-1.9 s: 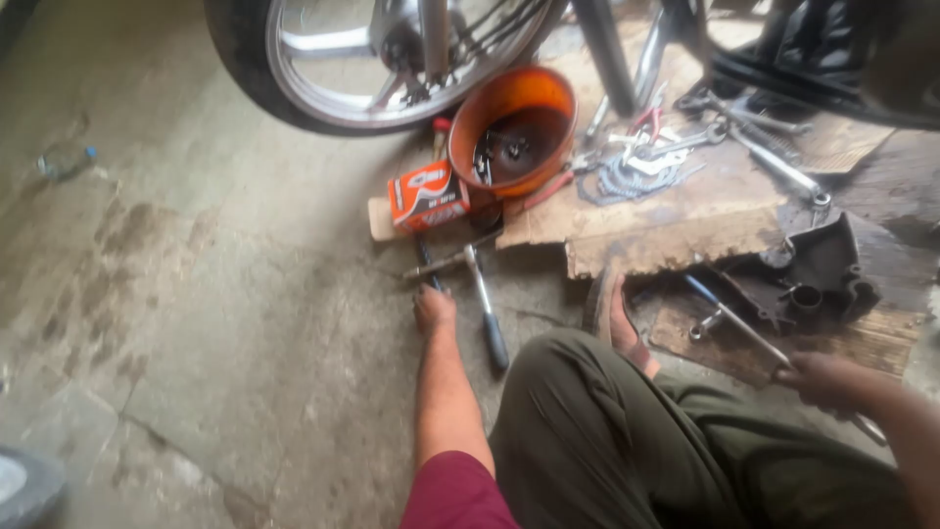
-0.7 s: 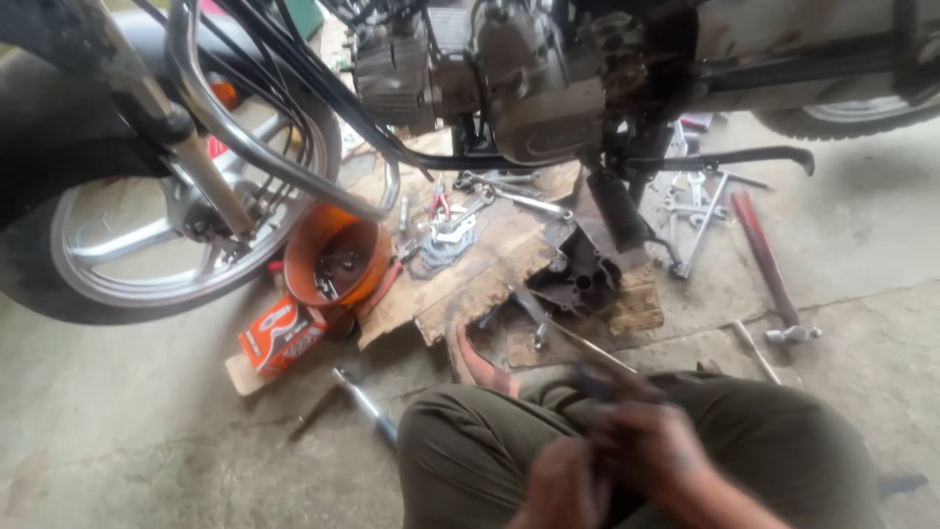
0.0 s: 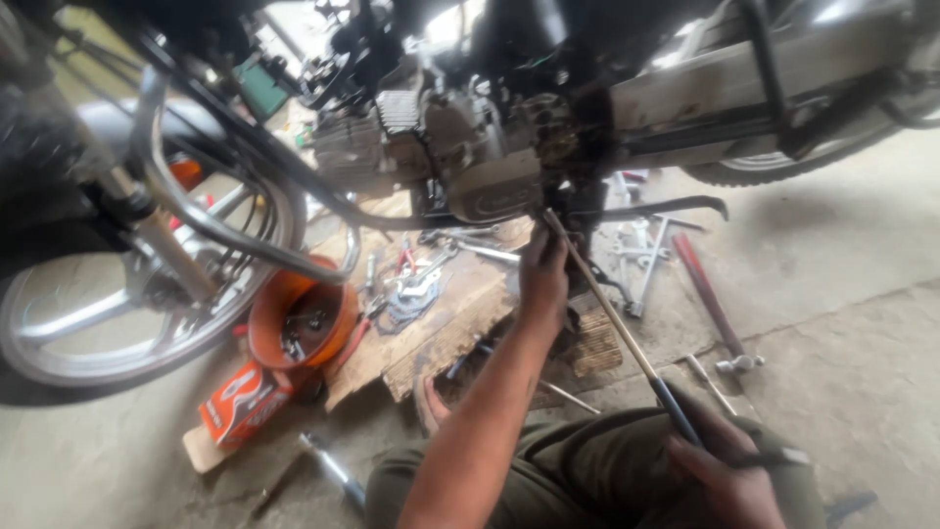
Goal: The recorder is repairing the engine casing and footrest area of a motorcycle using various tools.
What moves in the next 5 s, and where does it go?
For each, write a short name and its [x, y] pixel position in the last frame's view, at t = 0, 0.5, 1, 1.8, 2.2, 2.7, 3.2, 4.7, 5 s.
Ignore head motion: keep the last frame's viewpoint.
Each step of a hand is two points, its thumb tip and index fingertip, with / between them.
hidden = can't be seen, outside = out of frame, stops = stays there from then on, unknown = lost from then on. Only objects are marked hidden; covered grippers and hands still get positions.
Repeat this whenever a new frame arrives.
black-handled T socket wrench: [632, 347] [604, 288] [607, 302] [610, 315] [616, 303] [608, 300] [617, 310] [701, 398] [701, 398]
left hand: [562, 239]/[568, 228] [571, 191]/[582, 193] [576, 200]/[579, 191] [577, 204]/[582, 201] [583, 204]/[572, 191] [579, 202]/[569, 190] [577, 197]/[576, 191] [685, 285]/[673, 277] [789, 450]/[763, 415]
right hand: [675, 444]/[670, 393] [617, 351]/[617, 287] [650, 348]/[658, 328] [631, 401]/[694, 351] [635, 405]/[623, 396] [629, 350]/[623, 322] [619, 368]/[627, 330] [795, 413]/[808, 391] [737, 392]/[751, 343]

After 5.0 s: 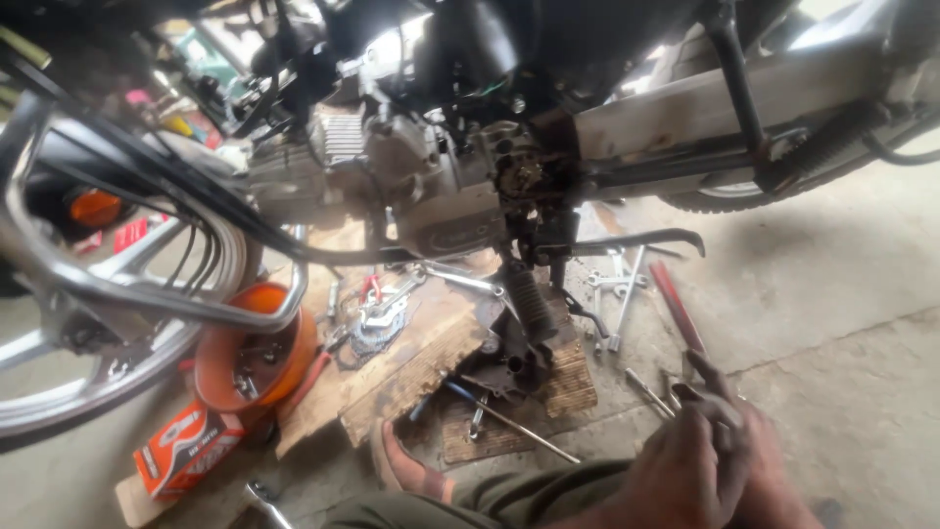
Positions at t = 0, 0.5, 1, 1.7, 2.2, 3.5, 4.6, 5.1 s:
black-handled T socket wrench: [652, 397] [652, 397] [652, 397] [652, 397] [652, 397] [652, 397] [711, 483] [615, 408]
metal heel-toe gear shift lever: [711, 400] [514, 396] [408, 330] [414, 293] [411, 288] [420, 272] [277, 508] [283, 507]
left hand: [729, 482]/[701, 445] [503, 405]/[522, 381] [386, 367]/[413, 348] [391, 324]/[402, 316] [386, 321]/[397, 310] [391, 324]/[408, 308] outside [289, 483]/[281, 469]
right hand: [686, 410]/[695, 358] [567, 365]/[563, 387] [510, 301]/[516, 300] [509, 271]/[510, 269] [513, 255]/[531, 242] [625, 251]/[659, 215] outside/[783, 517] [717, 449]/[724, 411]

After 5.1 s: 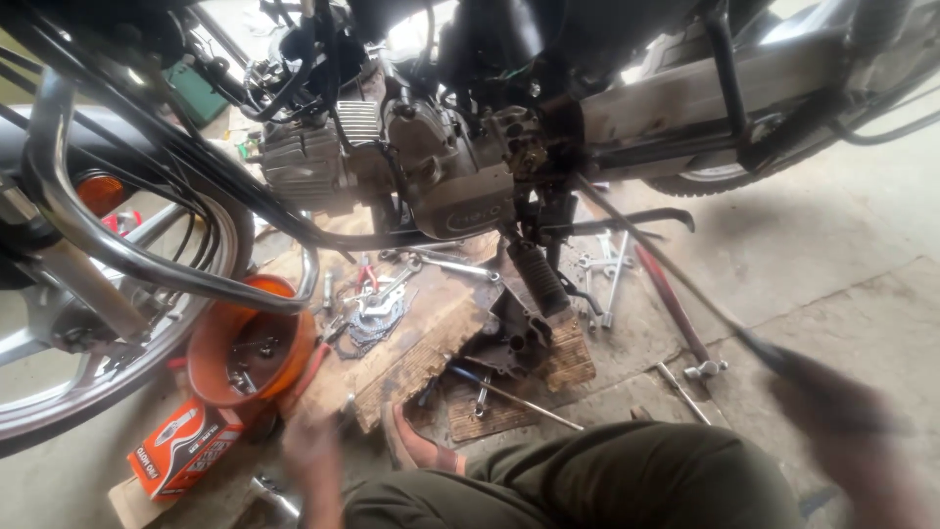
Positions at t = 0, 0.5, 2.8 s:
black-handled T socket wrench: [712, 309] [641, 280] [656, 258]
metal heel-toe gear shift lever: [331, 438] [353, 429] [353, 429]
left hand: [327, 421]/[318, 409] [593, 226]/[599, 221] [806, 356]/[762, 382]
right hand: [765, 377]/[771, 345] [648, 359]/[657, 324] unknown

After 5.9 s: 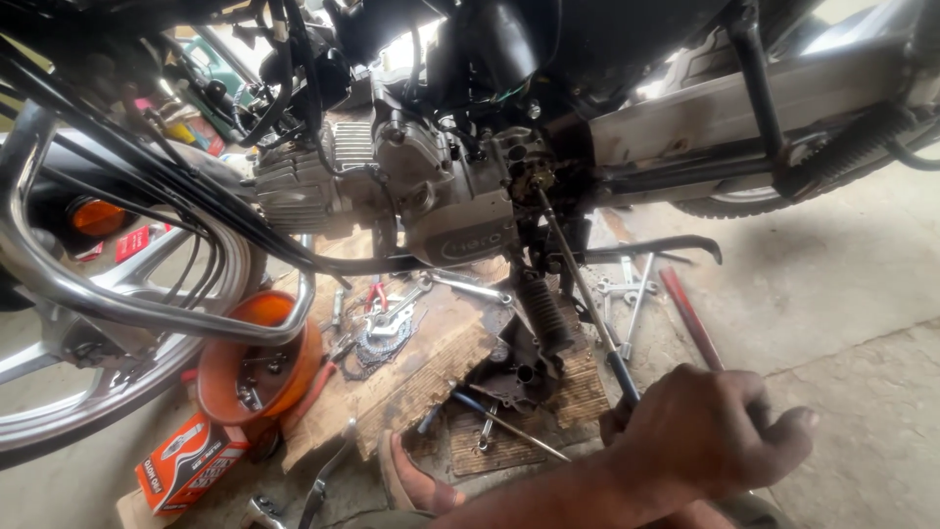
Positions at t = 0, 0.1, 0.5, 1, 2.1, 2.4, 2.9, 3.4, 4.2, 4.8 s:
black-handled T socket wrench: [602, 331] [600, 330] [602, 324] [604, 321] [573, 332] [574, 332] [577, 336] [585, 316] [568, 323] [570, 326]
left hand: [800, 423]/[748, 447] [805, 422]/[752, 448] [810, 421]/[756, 454] [694, 484]/[616, 338] [652, 422]/[608, 336] [670, 421]/[681, 426] [692, 421]/[695, 431] [715, 413]/[705, 415] [642, 438]/[593, 332] [628, 425]/[592, 333]

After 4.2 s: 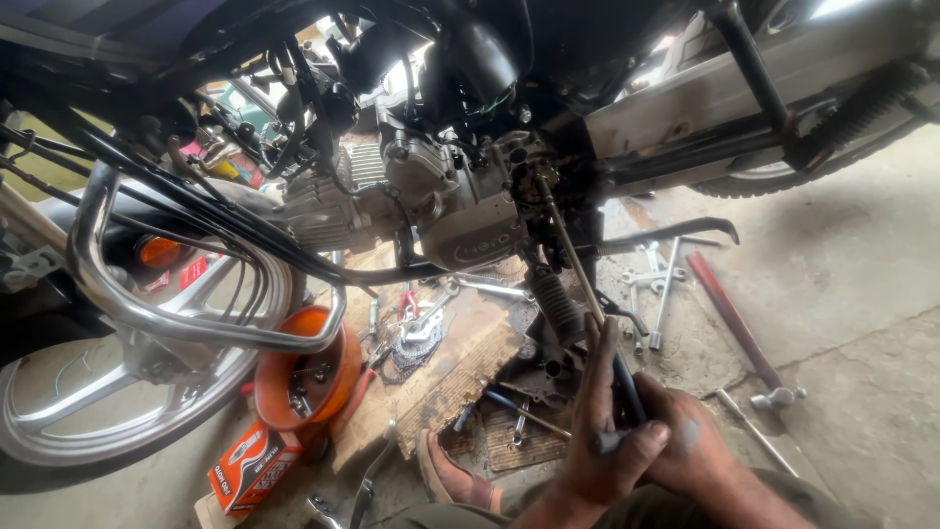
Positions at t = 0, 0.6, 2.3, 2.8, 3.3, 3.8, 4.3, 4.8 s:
black-handled T socket wrench: [599, 316] [601, 319] [786, 420] stops
metal heel-toe gear shift lever: [369, 475] [369, 475] [369, 475] [353, 519] [364, 497] [382, 489] stops
grey metal sprocket cover: [543, 367] [543, 367] [543, 367] [543, 367] [543, 367] [566, 342] [575, 349] [572, 349]
left hand: [651, 424]/[602, 324] [635, 412]/[597, 324] outside outside/[356, 520] [384, 500]/[363, 487] [542, 355]/[549, 355] [551, 359]/[554, 364] [549, 360]/[549, 364]

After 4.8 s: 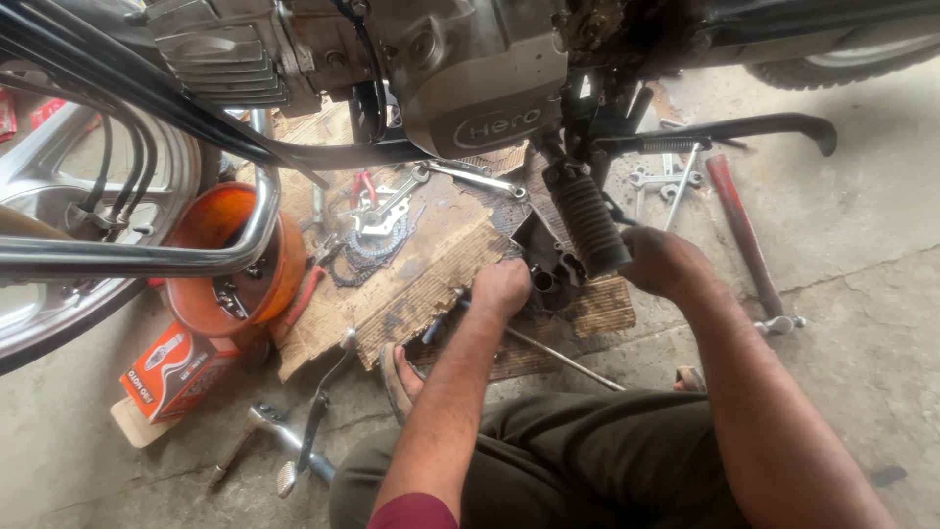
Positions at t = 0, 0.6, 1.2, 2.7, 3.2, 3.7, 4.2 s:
grey metal sprocket cover: [546, 264] [538, 269] [538, 278] [534, 303] [606, 289] [660, 56] [637, 23]
left hand: [517, 273]/[516, 277] [439, 261]/[423, 260] [439, 311]/[433, 295] [508, 345]/[502, 342] [521, 361]/[514, 355] [590, 130]/[574, 129] [566, 111]/[535, 99]
right hand: [622, 270]/[624, 262] [607, 274]/[605, 268] [581, 288]/[580, 272] [549, 343]/[555, 280] [701, 315]/[759, 215] [689, 121]/[753, 46] [656, 106]/[749, 12]

